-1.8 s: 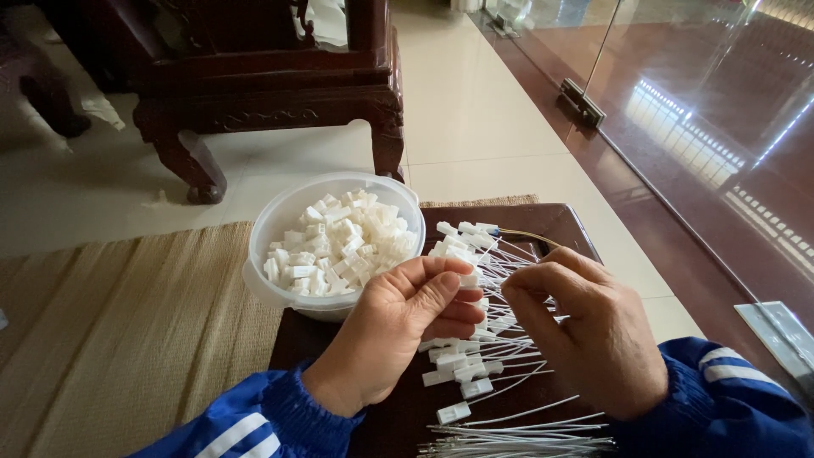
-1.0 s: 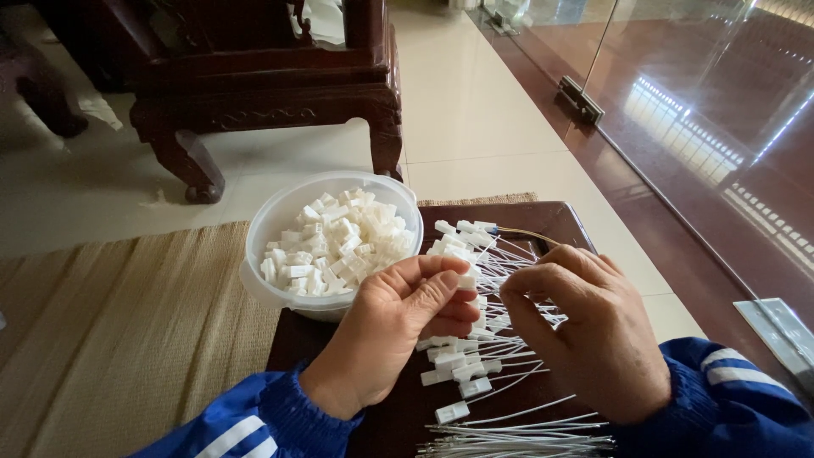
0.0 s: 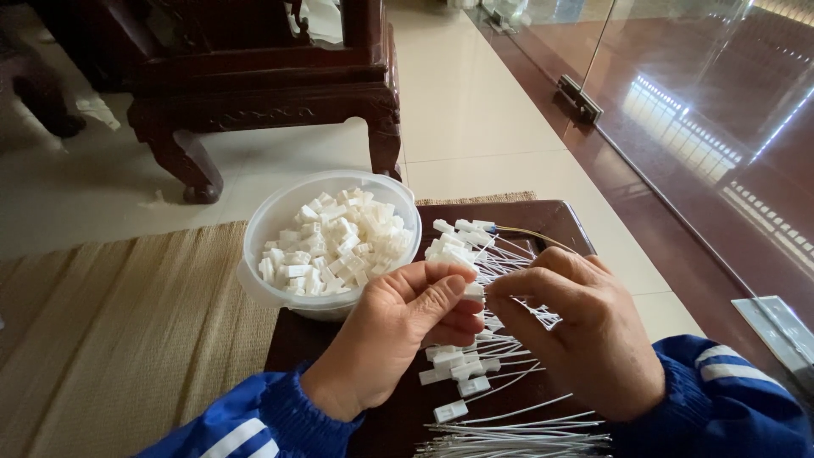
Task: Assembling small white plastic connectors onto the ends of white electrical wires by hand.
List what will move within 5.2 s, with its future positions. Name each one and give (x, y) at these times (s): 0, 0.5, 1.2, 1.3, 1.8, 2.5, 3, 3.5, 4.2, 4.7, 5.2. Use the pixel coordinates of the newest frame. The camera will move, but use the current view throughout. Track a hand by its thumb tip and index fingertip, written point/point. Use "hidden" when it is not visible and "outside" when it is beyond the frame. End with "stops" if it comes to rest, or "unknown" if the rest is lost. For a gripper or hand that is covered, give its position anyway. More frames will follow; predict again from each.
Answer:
small white plastic connector: (472, 291) (474, 292) (477, 287) (476, 289) (482, 299) (456, 308) hidden hidden hidden hidden hidden
thin white wire: (487, 293) (493, 292) (493, 290) (492, 290) (496, 300) (497, 306) hidden hidden hidden hidden hidden
small white plastic connector: hidden hidden hidden hidden hidden hidden hidden hidden (453, 273) (481, 302) (482, 300)
thin white wire: hidden hidden hidden hidden hidden hidden hidden hidden (504, 280) (497, 293) (491, 290)
left hand: (465, 282)/(478, 279) (466, 285)/(478, 281) (467, 291)/(478, 275) (465, 290)/(476, 275) (474, 301)/(482, 287) (340, 230)/(348, 213) (339, 246)/(354, 243) (342, 224)/(359, 207) (451, 281)/(467, 251) (479, 304)/(496, 290) (480, 306)/(499, 285)
right hand: (494, 300)/(496, 298) (503, 294)/(506, 300) (501, 297)/(498, 289) (501, 297)/(507, 297) (498, 298)/(505, 305) (476, 313)/(480, 308) (487, 446)/(503, 414) (494, 434)/(510, 433) (522, 294)/(501, 273) (504, 303)/(502, 303) (495, 308)/(494, 302)

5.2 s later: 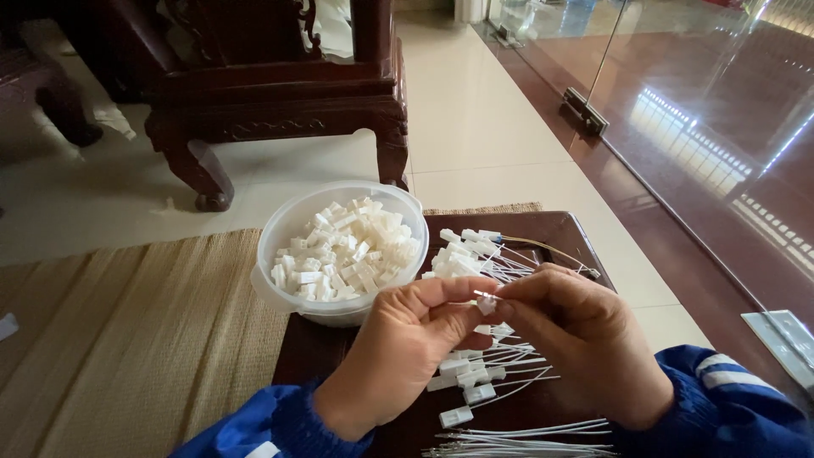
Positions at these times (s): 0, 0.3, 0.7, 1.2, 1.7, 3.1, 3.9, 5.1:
small white plastic connector: (486, 305) (481, 305) (477, 287) (476, 292) (475, 295) (483, 305) (466, 309) hidden
thin white wire: (495, 296) (493, 296) (507, 286) (503, 292) (501, 299) (499, 304) (508, 310) hidden
left hand: (484, 311)/(502, 291) (486, 320)/(489, 293) (473, 300)/(472, 275) (477, 300)/(478, 284) (471, 300)/(477, 282) (476, 308)/(474, 280) (351, 234)/(359, 207) (361, 249)/(361, 260)
right hand: (498, 314)/(498, 308) (498, 314)/(497, 294) (516, 298)/(510, 294) (512, 303)/(508, 301) (513, 303)/(511, 302) (510, 304)/(509, 306) (489, 310)/(488, 312) (496, 442)/(511, 444)

